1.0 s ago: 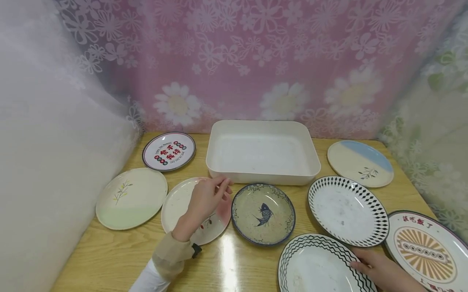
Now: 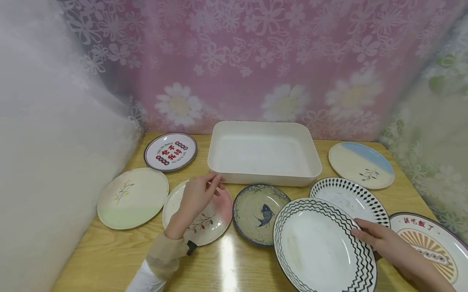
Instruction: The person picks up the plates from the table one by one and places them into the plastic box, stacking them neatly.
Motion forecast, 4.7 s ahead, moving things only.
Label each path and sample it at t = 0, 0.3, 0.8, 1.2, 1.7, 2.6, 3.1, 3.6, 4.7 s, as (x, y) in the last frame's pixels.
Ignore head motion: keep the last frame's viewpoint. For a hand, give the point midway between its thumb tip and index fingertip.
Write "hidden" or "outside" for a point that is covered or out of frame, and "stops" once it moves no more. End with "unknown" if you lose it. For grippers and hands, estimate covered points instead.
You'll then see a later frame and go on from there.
white plate with black wavy rim: (324, 247) (310, 227) (293, 204) (278, 192) (264, 190) (269, 141) (274, 148) (277, 154) (281, 156)
left hand: (228, 178) (227, 178) (251, 180) (250, 183) (236, 181) (247, 144) (256, 148) (261, 156) (262, 157)
right hand: (356, 223) (347, 209) (327, 192) (310, 182) (300, 178) (312, 162) stops

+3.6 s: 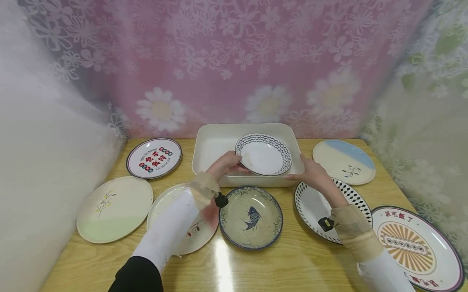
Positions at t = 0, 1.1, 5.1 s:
white plate with black diamond rim: (333, 211) (333, 211) (317, 177)
left hand: (247, 157) (247, 159) (205, 162)
right hand: (297, 164) (298, 164) (349, 172)

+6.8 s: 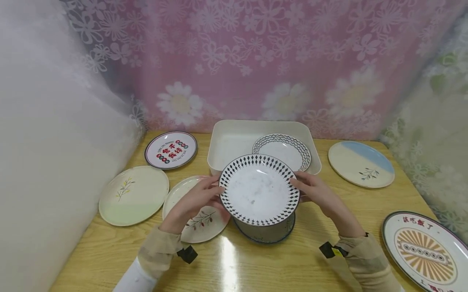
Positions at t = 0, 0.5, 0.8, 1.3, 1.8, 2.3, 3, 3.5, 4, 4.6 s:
white plate with black diamond rim: (259, 190) (260, 177) (263, 164) (269, 143) (275, 148) (278, 153) (279, 153) stops
left hand: (232, 181) (231, 172) (236, 162) (246, 145) (257, 148) (260, 151) (263, 150) (260, 155) (261, 156) (260, 151)
right hand: (293, 177) (302, 160) (307, 153) (312, 161) stops

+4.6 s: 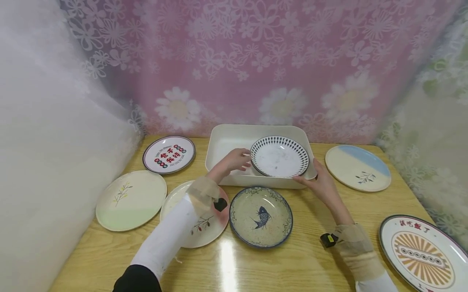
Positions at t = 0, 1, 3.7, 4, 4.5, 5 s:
left hand: (257, 154) (219, 161) stops
right hand: (308, 166) (323, 166) unknown

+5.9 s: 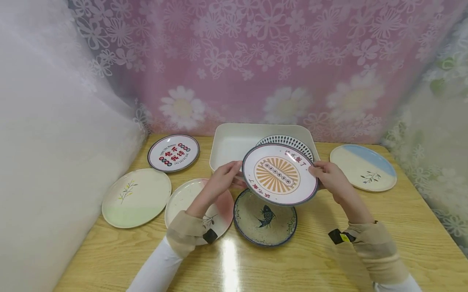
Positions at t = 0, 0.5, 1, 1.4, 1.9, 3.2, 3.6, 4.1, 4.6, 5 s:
plate with orange sunburst design: (279, 174) (267, 187) (264, 187) (262, 183) (258, 161) (273, 156) (277, 156) (281, 156) stops
left hand: (248, 164) (242, 178) (238, 177) (236, 174) (235, 159) (259, 152) (264, 156) stops
right hand: (313, 166) (298, 175) (295, 176) (303, 166) (316, 164) stops

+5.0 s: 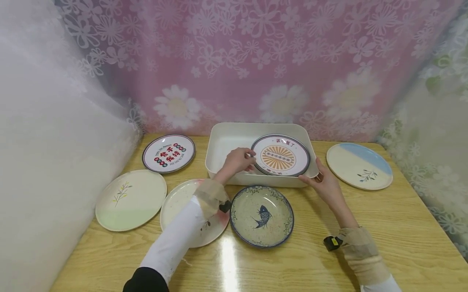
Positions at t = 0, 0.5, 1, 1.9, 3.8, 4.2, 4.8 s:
cream and blue plate with sprig: (360, 166) (360, 166) (360, 166) (360, 166) hidden hidden (359, 153)
left hand: (260, 157) (240, 148) (227, 159) (224, 161) stops
right hand: (313, 166) (312, 166) (312, 165) (374, 151) unknown

